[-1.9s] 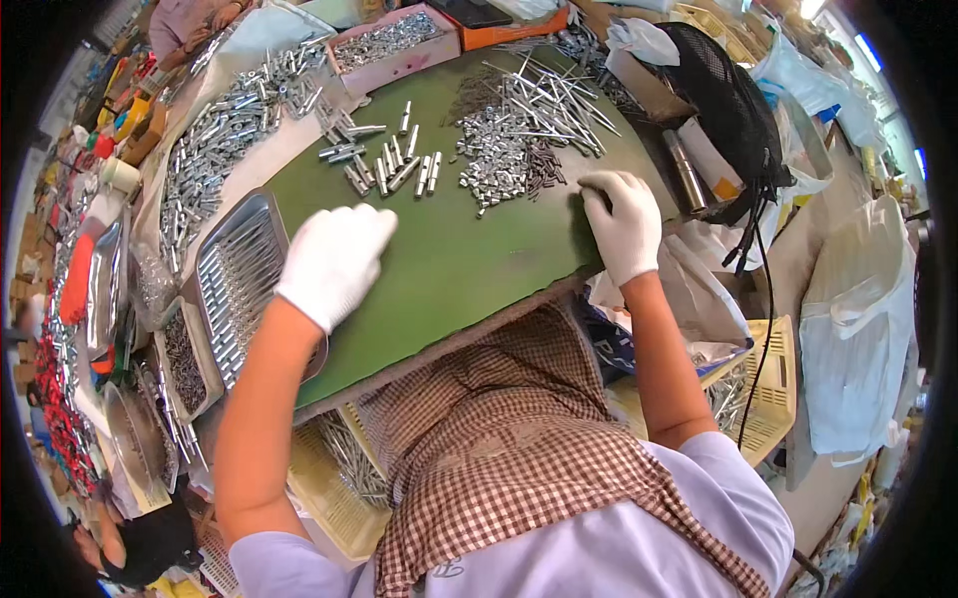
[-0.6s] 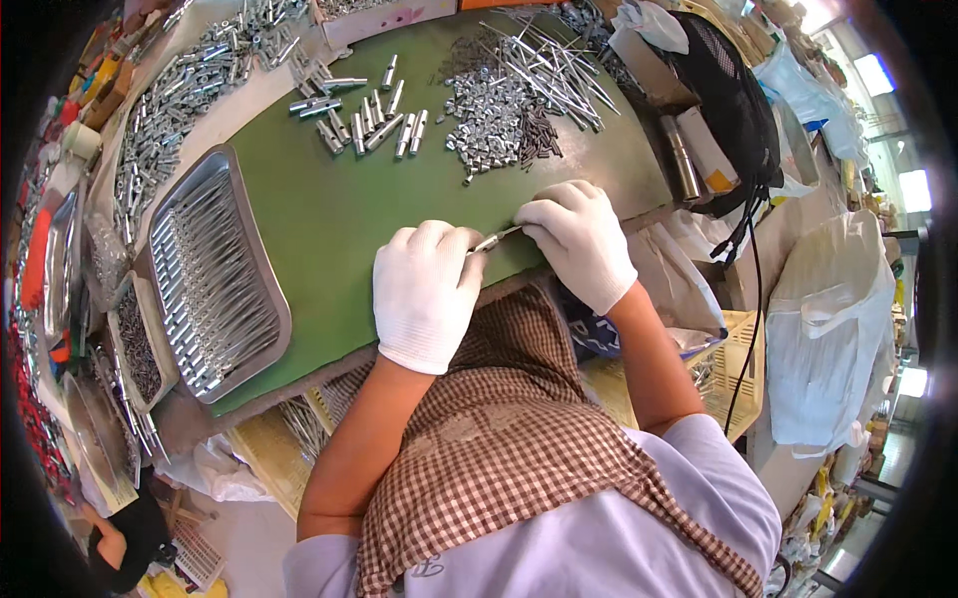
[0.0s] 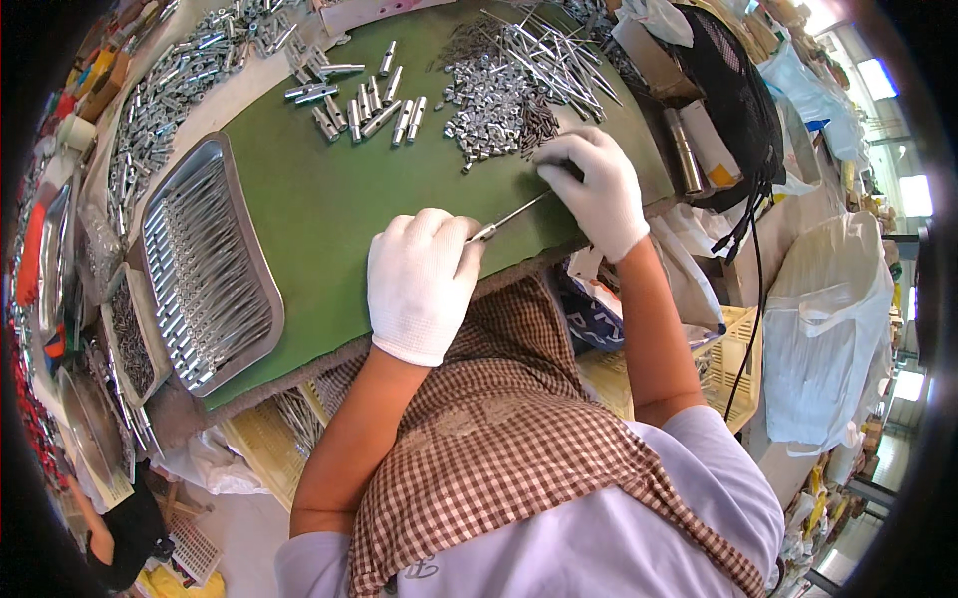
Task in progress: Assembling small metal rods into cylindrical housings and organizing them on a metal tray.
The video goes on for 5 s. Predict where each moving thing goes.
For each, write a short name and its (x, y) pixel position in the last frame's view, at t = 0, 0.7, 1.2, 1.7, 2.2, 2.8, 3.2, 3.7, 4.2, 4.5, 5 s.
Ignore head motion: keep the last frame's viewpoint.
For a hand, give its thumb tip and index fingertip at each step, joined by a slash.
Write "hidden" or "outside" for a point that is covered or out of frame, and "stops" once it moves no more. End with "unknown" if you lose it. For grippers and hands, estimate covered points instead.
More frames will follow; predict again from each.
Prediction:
cylindrical metal housing: (316, 94) (316, 94) (316, 94) (316, 94) (316, 94) (316, 94) (316, 94) (316, 94) (316, 94) (316, 94) (392, 156)
thick steel hammering cylinder: (684, 151) (684, 151) (684, 151) (682, 141) (529, 251) (665, 131) (668, 134) stops
left hand: (471, 248)/(469, 236) (475, 247)/(469, 237) (472, 248)/(463, 243) (471, 245)/(468, 236) (469, 245)/(466, 236) (472, 246)/(473, 229) (485, 241)/(486, 227) (240, 258)/(231, 245) (171, 257)/(175, 251) (268, 115)/(270, 105) (329, 144)/(320, 141)
right hand: (543, 174)/(540, 160) (509, 230)/(496, 211) (499, 243)/(489, 225) (674, 152)/(691, 123) (531, 289)/(538, 212) (654, 135)/(666, 117) (615, 110)/(622, 100) (584, 158)/(582, 136) (580, 160)/(580, 137) (574, 157)/(582, 147) (565, 171)/(560, 150)

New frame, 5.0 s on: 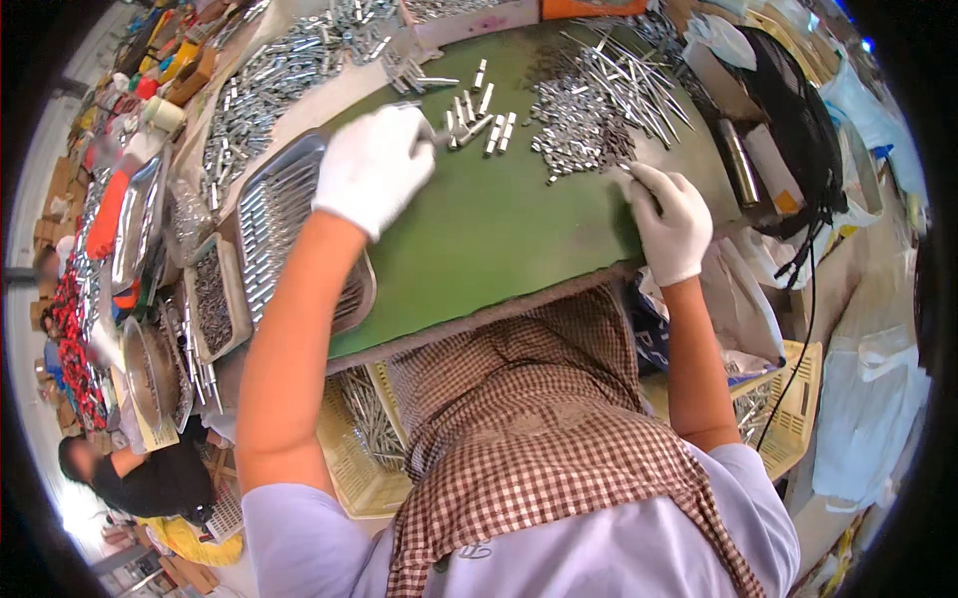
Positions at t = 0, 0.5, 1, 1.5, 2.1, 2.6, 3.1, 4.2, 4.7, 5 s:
cylindrical metal housing: (479, 165) (557, 241) (557, 242) (557, 242) hidden hidden hidden (559, 241) hidden hidden
thin metal rod: hidden (581, 233) (588, 229) (594, 225) hidden hidden (615, 212) (584, 231) (596, 224) hidden
thick steel hammering cylinder: (738, 161) (738, 161) (738, 161) (738, 161) (738, 161) (738, 161) (738, 161) (623, 242) (724, 151) (745, 158)
left hand: (421, 149)/(413, 146) (539, 252)/(538, 240) unknown
right hand: (638, 188)/(633, 167) (608, 235)/(598, 224) (606, 215)/(603, 203) (608, 181)/(604, 174) (569, 249)/(567, 237) (556, 235)/(558, 227) (543, 250)/(546, 242) (601, 280)/(620, 206) (713, 170)/(732, 139) (661, 169)/(662, 152)

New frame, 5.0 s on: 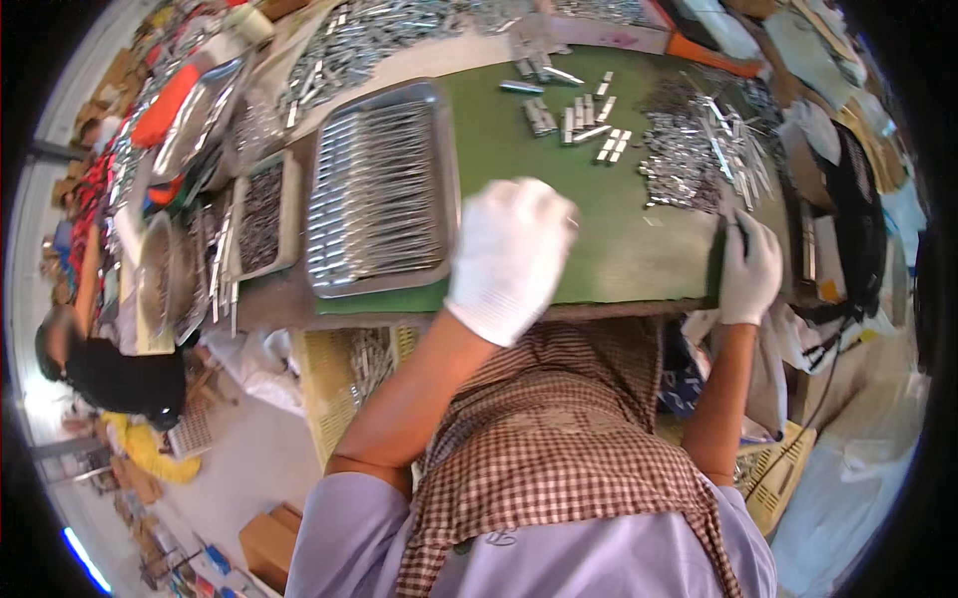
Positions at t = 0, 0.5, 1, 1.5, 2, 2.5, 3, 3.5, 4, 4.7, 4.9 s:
white cloth rag: (813, 130) (813, 130) (813, 130) (804, 115) (587, 254) (807, 229) (784, 131) (817, 148) stops
left hand: (557, 229)/(553, 218) (330, 184)/(332, 172) (328, 188)/(319, 172) (447, 294)/(459, 257) (529, 280)/(541, 264) (545, 286)/(558, 269) (573, 283)/(568, 279) (584, 283)/(577, 278) (581, 158)/(574, 155) (557, 95)/(557, 88) (547, 90)/(545, 84)
right hand: (734, 226)/(738, 210) (730, 226)/(731, 214) (721, 223)/(726, 211) (805, 121)/(812, 114) (595, 270)/(593, 253) (809, 257)/(817, 229) (798, 137)/(800, 118) (739, 142)/(745, 138) (743, 198)/(742, 189) (713, 197)/(722, 185) (713, 194)/(720, 183)

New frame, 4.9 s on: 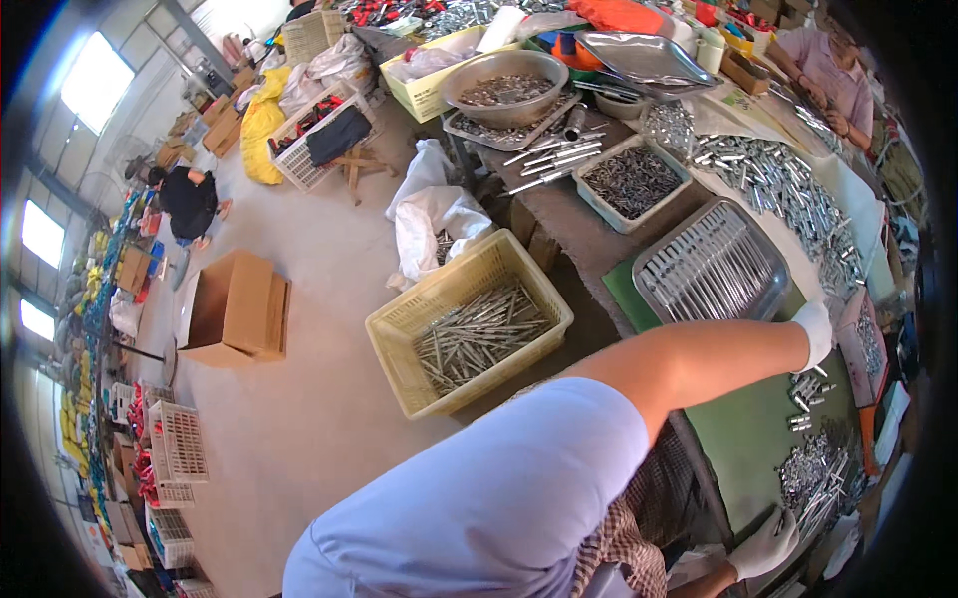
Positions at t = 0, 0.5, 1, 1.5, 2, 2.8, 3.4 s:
left hand: (806, 357)/(807, 352) (739, 486)/(742, 484) (734, 486)/(755, 488) (726, 492)/(734, 488) (729, 491)/(737, 489) (730, 489)/(738, 487) (739, 502)/(735, 499)
right hand: (784, 513)/(791, 513) (747, 526)/(759, 515) (737, 525)/(747, 515) (736, 527)/(747, 520) (740, 522)/(748, 516) (774, 514)/(778, 513) (781, 523)/(787, 518)

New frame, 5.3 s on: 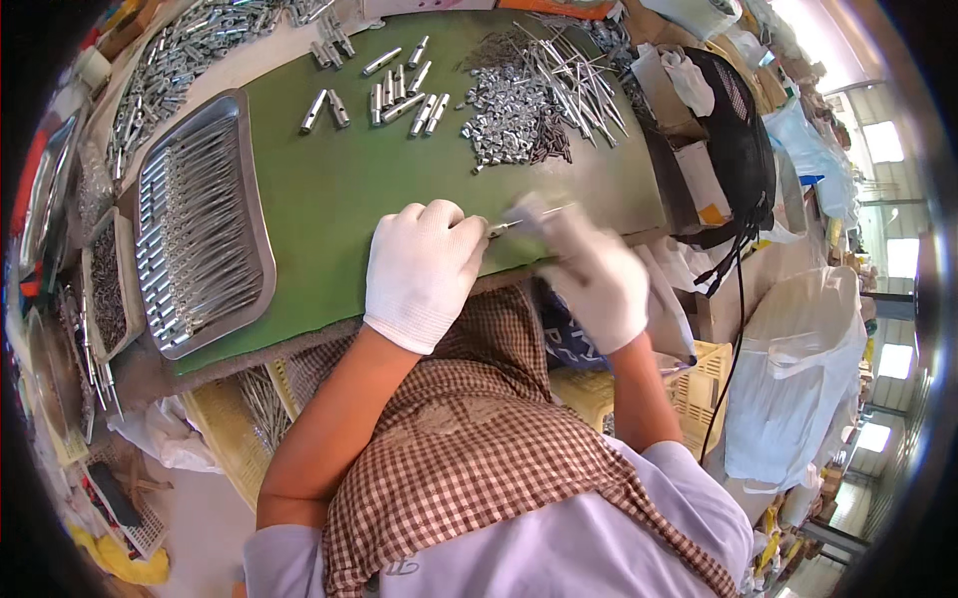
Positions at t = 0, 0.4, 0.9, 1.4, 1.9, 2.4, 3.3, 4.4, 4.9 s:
cylindrical metal housing: (313, 111) (313, 111) (313, 111) (313, 111) (376, 156) (453, 216) (464, 230) hidden (457, 227)
thick steel hammering cylinder: (563, 247) (674, 171) (676, 179) stops
left hand: (474, 243)/(477, 231) (490, 237)/(495, 219) (362, 256)/(359, 240) (159, 212)/(163, 202) (318, 108)/(307, 95) (447, 226)/(447, 216) (446, 239)/(446, 228) stops
right hand: (547, 267)/(558, 206) (664, 182)/(685, 162) (587, 114)/(600, 106) (611, 141)/(615, 132) (602, 167)/(602, 148) (535, 229)/(528, 216) (542, 186)/(542, 173) (482, 232)/(476, 223) (489, 227)/(479, 205)

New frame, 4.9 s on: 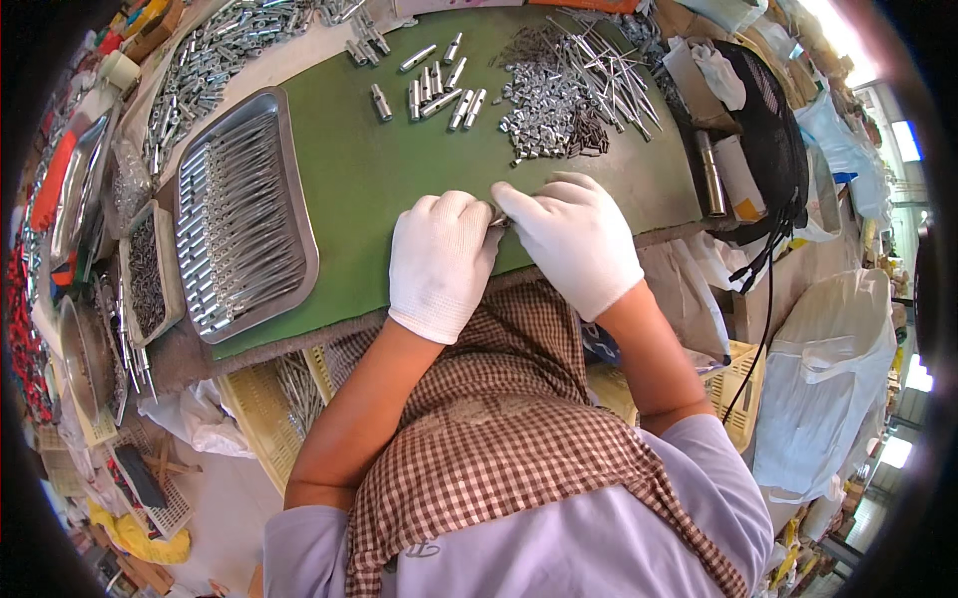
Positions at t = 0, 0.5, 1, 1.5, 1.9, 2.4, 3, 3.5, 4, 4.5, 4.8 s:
cylindrical metal housing: (497, 220) (518, 223) hidden hidden hidden hidden hidden hidden hidden hidden hidden
cylindrical metal housing: (380, 102) (380, 102) (380, 102) (380, 102) (380, 102) (380, 102) (523, 215) stops
left hand: (488, 234)/(482, 222) (509, 233)/(510, 221) (282, 226)/(275, 209) (207, 188)/(208, 181) (210, 185)/(206, 184) (346, 116)/(354, 104) (511, 228)/(509, 207) (500, 235)/(500, 223) stops
right hand: (528, 220)/(519, 198) (690, 165)/(704, 141) (634, 123)/(647, 119) (637, 122)/(644, 118) (639, 121)/(650, 118) (611, 181)/(612, 168) (575, 219)/(563, 204) (576, 210)/(571, 201) (599, 171)/(600, 163) (562, 202)/(552, 190) (541, 218)/(532, 201)

